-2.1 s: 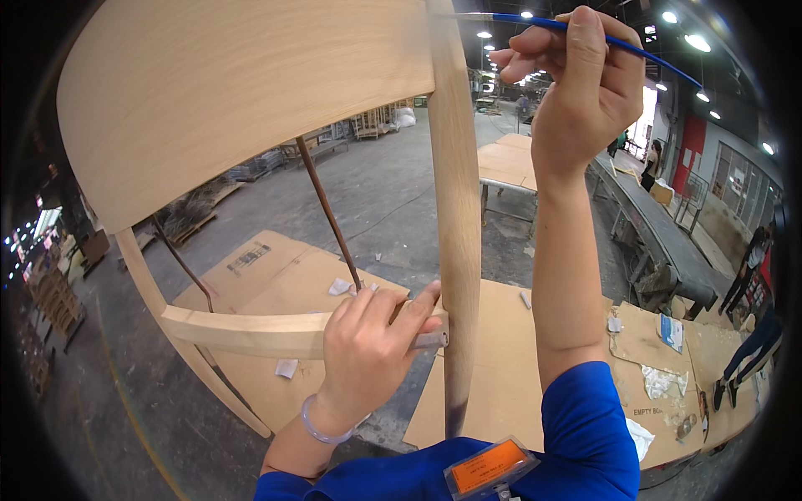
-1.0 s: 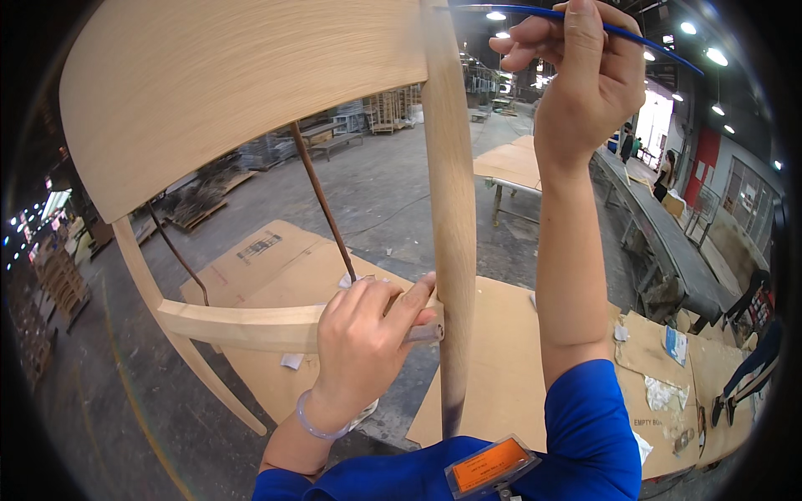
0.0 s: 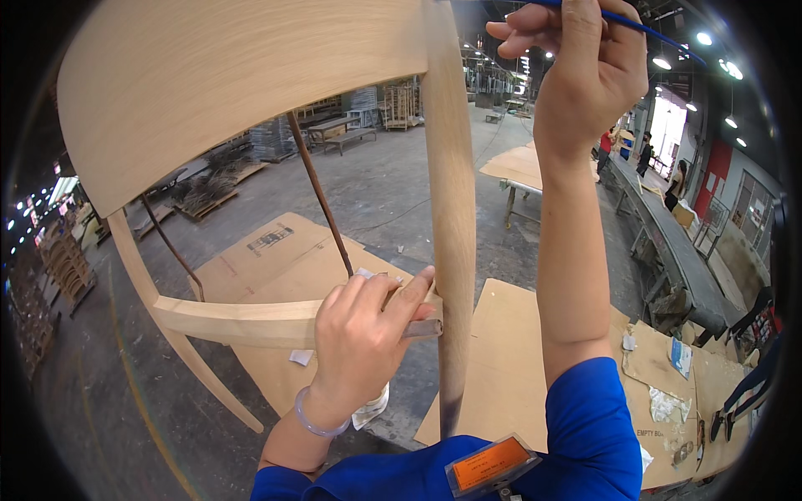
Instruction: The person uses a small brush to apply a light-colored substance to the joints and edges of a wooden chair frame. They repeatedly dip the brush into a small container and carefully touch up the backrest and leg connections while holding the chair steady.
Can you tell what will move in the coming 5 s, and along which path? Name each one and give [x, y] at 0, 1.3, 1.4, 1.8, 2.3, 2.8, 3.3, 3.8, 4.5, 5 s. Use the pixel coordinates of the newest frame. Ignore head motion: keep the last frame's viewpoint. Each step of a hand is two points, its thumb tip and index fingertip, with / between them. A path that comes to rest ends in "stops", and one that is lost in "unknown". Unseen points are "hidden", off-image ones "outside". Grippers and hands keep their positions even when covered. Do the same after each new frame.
wooden chair back frame: [248, 75] [200, 88] [200, 88] [189, 94] [176, 97] [163, 105] [151, 110] [141, 117] [129, 126] [126, 134]
small blue paintbrush: [579, 8] outside outside outside outside outside outside outside outside outside
small gray sandpaper roll: [421, 328] [373, 325] [371, 325] [358, 324] [337, 318] [321, 317] [306, 315] [291, 316] [273, 312] [265, 307]
left hand: [423, 309]/[427, 270] [377, 306]/[378, 266] [375, 306]/[376, 266] [360, 304]/[362, 266] [342, 300]/[341, 262] [318, 299]/[320, 266] [311, 300]/[307, 260] [292, 297]/[291, 262] [267, 297]/[269, 267] [258, 294]/[259, 266]

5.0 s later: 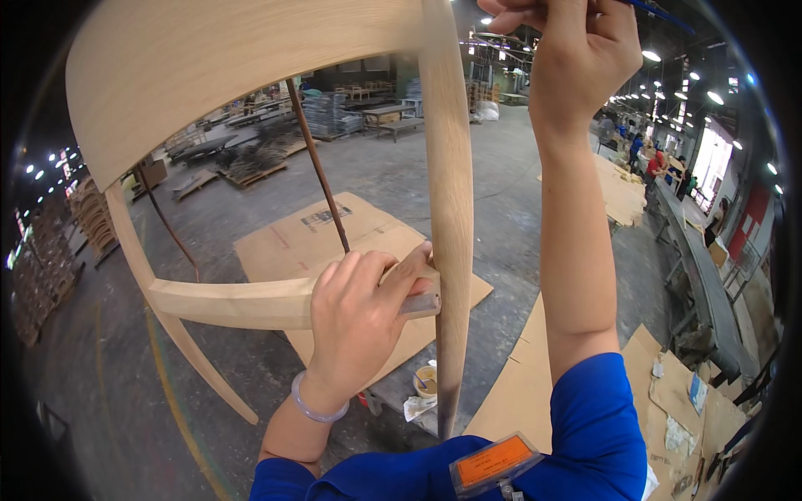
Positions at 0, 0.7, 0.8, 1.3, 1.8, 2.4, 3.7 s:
wooden chair back frame: [244, 53] [236, 68] [237, 68] [196, 111] [170, 136] [153, 148] [139, 150]
small blue paintbrush: [637, 4] [587, 27] [568, 47] [460, 242] [416, 191] [274, 306] [330, 91]
small gray sandpaper roll: [419, 303] [401, 290] [396, 279] [329, 239] [293, 260] [236, 283] [289, 84]
left hand: [407, 286]/[418, 254] [391, 281]/[402, 248] [390, 272]/[398, 240] [331, 238]/[334, 215] [292, 258]/[296, 236] [227, 257]/[249, 213] [266, 249]/[249, 244]
right hand: outside [566, 4]/[547, 0] [554, 31]/[542, 25] [475, 241]/[453, 230] [413, 184]/[398, 180] [251, 317]/[251, 287] [305, 96]/[304, 82]

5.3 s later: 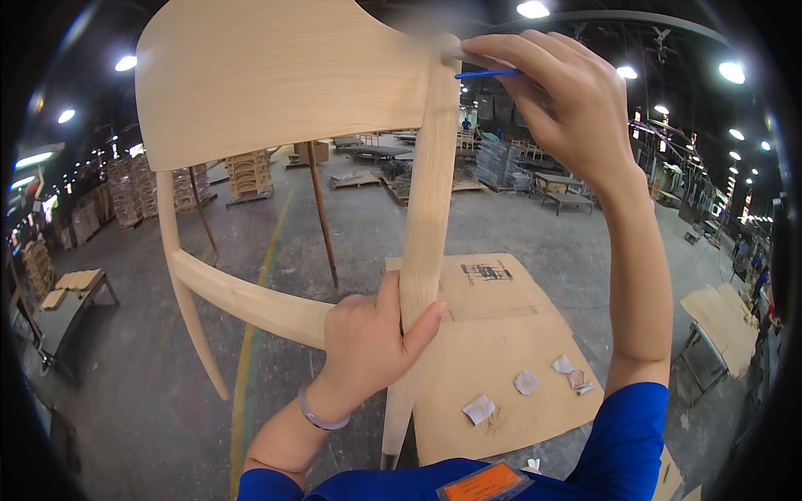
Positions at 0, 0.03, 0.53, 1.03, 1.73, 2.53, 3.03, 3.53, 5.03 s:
wooden chair back frame: [282, 100] [283, 100] [270, 96] [260, 97] [243, 91] [244, 78] [244, 78] [206, 91] [177, 126]
small blue paintbrush: [514, 71] [511, 71] [485, 58] [471, 78] [408, 62] [470, 379] [452, 390] [382, 399] [76, 163]
small gray sandpaper roll: [476, 58] [474, 59] [443, 49] [422, 62] [393, 61] [447, 366] [355, 371] [125, 328] [132, 333]
left hand: [431, 308]/[403, 284] [431, 308]/[403, 284] [427, 296]/[396, 275] [414, 298]/[384, 273] [397, 290]/[363, 268] [434, 364]/[434, 339] [344, 357]/[358, 345] [125, 307]/[131, 297] [144, 311]/[138, 309]
right hand: [510, 72]/[483, 45] [508, 74]/[483, 47] [483, 62]/[459, 42] [471, 68]/[439, 50] [439, 57]/[417, 46] [453, 381]/[451, 373] [433, 392]/[425, 388] [383, 377]/[356, 390] [77, 158]/[77, 157]

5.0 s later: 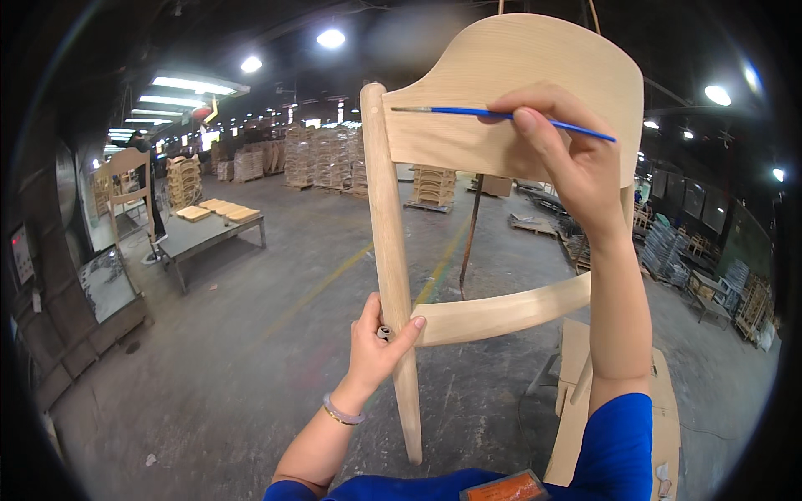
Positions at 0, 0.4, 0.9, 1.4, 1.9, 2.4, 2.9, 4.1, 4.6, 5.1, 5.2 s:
wooden chair back frame: [514, 138] [481, 129] [467, 127] [456, 123] [445, 121] [435, 120] [425, 119] [399, 117] [387, 116] [374, 116] [374, 115]
small blue paintbrush: [504, 115] [452, 85] [430, 83] [415, 84] [400, 83] [386, 82] [369, 80] [330, 81] [312, 85] [297, 87] [296, 87]
small gray sandpaper roll: [383, 332] [359, 342] [355, 345] [349, 343] [345, 340] [337, 339] [327, 343] [303, 337] [293, 334] [283, 333] [283, 332]
left hand: [423, 318]/[401, 308] [400, 328]/[378, 317] [396, 331]/[374, 314] [387, 328]/[366, 310] [381, 324]/[358, 307] [373, 323]/[351, 304] [363, 326]/[340, 312] [335, 320]/[316, 304] [323, 318]/[305, 304] [313, 317]/[297, 303] [313, 316]/[296, 303]
right hand: [519, 112]/[501, 108] [457, 90]/[449, 80] [438, 86]/[435, 76] [427, 89]/[426, 79] [413, 88]/[411, 80] [399, 87]/[398, 78] [381, 84]/[379, 75] [342, 83]/[342, 76] [321, 86]/[322, 79] [306, 88]/[309, 81] [305, 89]/[308, 81]

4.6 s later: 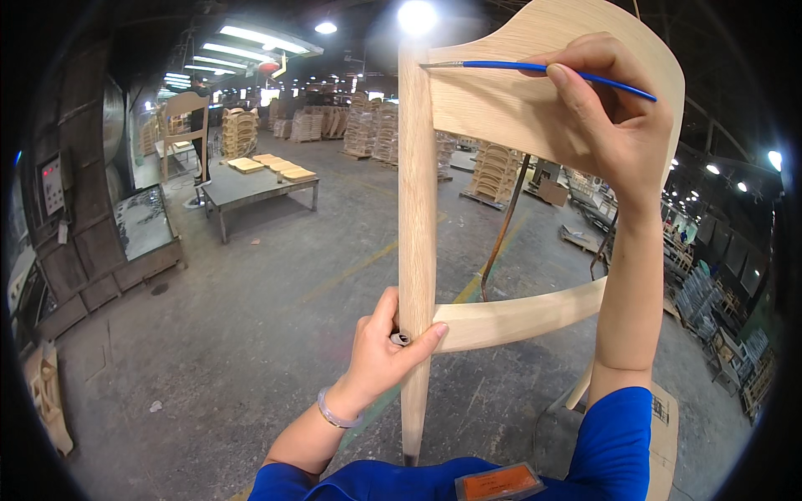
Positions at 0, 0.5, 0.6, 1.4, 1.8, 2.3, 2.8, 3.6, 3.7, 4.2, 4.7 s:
wooden chair back frame: [536, 118] [521, 113] [520, 112] [501, 110] [492, 108] [474, 103] [466, 102] [440, 95] [436, 96] [415, 73] [417, 84]
small blue paintbrush: [539, 68] [517, 61] [515, 61] [490, 60] [479, 58] [458, 53] [451, 53] [417, 48] [414, 48] [540, 353] [564, 491]
small gray sandpaper roll: [400, 338] [388, 335] [388, 334] [380, 326] [372, 323] [360, 321] [355, 322] [341, 316] [339, 316] [279, 321] [291, 341]
left hand: [445, 327]/[418, 305] [433, 324]/[408, 301] [433, 322]/[407, 301] [420, 313]/[396, 292] [412, 311]/[389, 288] [399, 308]/[377, 286] [394, 308]/[371, 286] [378, 300]/[355, 279] [372, 298]/[349, 279] [297, 302]/[293, 295] [309, 328]/[301, 325]
right hand: [553, 75]/[553, 68] [532, 69]/[535, 61] [529, 68]/[532, 60] [506, 65]/[509, 59] [495, 65]/[498, 59] [473, 58]/[477, 52] [467, 56]/[468, 49] [432, 47]/[430, 40] [428, 44]/[426, 39] [548, 359]/[547, 359] [569, 500]/[565, 496]

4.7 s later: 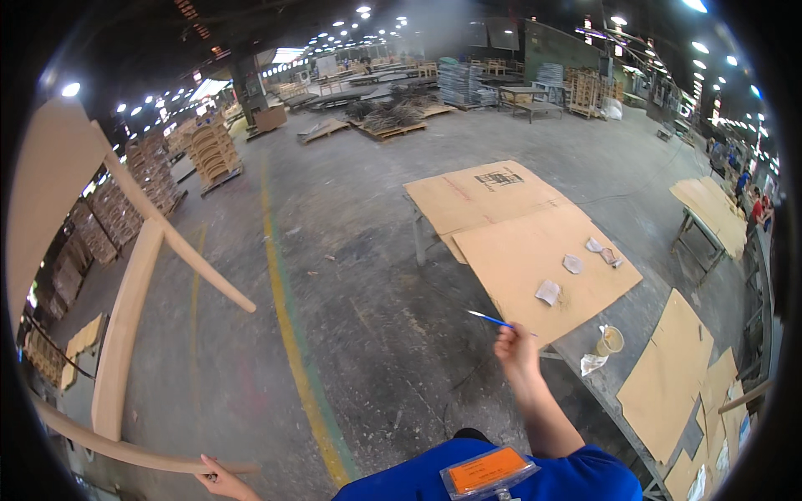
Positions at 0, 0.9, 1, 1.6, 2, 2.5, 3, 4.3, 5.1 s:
wooden chair back frame: [60, 188] hidden hidden hidden hidden hidden hidden hidden [99, 307]
small blue paintbrush: [501, 323] [610, 435] [635, 444] [620, 492] outside [611, 467] [613, 425] [611, 346] [609, 349]
left hand: [204, 454]/[200, 458] [475, 425]/[467, 425] [512, 418]/[505, 416] [548, 436]/[542, 431] [547, 450]/[542, 445] [528, 441]/[522, 437] [473, 409]/[466, 409] [440, 413]/[434, 415] [426, 445]/[418, 449]
right hand: [514, 323]/[508, 325] [621, 432]/[610, 431] [644, 443]/[635, 440] [626, 499]/[622, 492] outside [619, 468]/[612, 461] [621, 426]/[614, 421] [615, 345]/[614, 347] [588, 343]/[589, 343]

